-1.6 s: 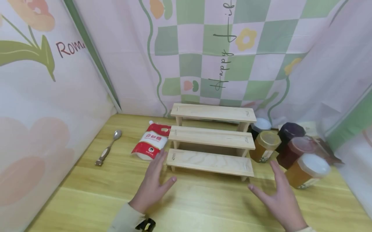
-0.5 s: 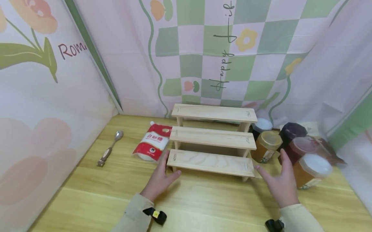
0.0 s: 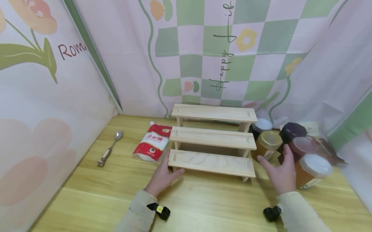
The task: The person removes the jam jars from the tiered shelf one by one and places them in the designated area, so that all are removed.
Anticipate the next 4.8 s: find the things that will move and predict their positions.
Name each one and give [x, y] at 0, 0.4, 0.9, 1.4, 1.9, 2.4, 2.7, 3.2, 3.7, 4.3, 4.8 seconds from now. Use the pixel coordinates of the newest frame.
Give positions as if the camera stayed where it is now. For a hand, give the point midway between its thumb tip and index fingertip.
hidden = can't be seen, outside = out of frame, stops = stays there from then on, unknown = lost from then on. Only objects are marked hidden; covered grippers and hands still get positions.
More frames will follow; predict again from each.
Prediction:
amber jam jar with yellow lid: [267, 146] [267, 146] [268, 146] [267, 146] [268, 146] [269, 147] [270, 144] [272, 136] [273, 127] [275, 118] [274, 114]
right hand: [281, 150] [280, 146] [278, 139] [277, 138] [277, 139] [279, 137] [280, 134] [281, 126] [282, 117] [286, 106] [285, 100]

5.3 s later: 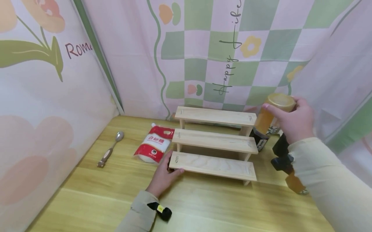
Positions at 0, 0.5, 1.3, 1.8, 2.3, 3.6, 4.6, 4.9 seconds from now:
amber jam jar with yellow lid: [273, 114] [267, 112] [262, 107] [261, 106] [260, 106] [248, 105] [234, 105] [230, 104]
right hand: [283, 102] [277, 99] [270, 94] [268, 94] [268, 95] [256, 92] [241, 91] [237, 91]

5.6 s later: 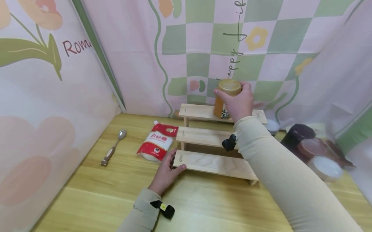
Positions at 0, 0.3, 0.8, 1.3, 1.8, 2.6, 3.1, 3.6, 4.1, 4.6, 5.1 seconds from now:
right hand: [234, 86] [234, 86] [235, 87] [243, 91] [251, 97] [269, 104] [282, 108] [286, 114] [283, 119] [278, 120] [278, 123]

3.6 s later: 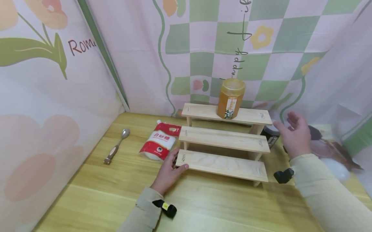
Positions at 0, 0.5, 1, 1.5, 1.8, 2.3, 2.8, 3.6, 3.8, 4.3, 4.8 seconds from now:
dark jam jar with white lid: [271, 136] [271, 136] [275, 131] [275, 131] [275, 131] [277, 133] [278, 132] [285, 130] [289, 130] [297, 128] [307, 126]
right hand: [291, 114] [288, 119] [283, 121] [282, 124] [281, 125] [282, 127] [284, 125] [291, 120] [294, 119] [298, 114] [300, 110]

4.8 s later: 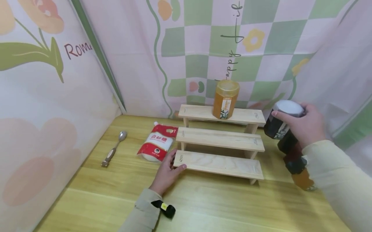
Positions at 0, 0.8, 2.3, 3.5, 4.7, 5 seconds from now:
dark jam jar with white lid: [283, 119] [286, 109] [264, 103] [258, 101] stops
right hand: [292, 109] [295, 99] [273, 91] [267, 89] stops

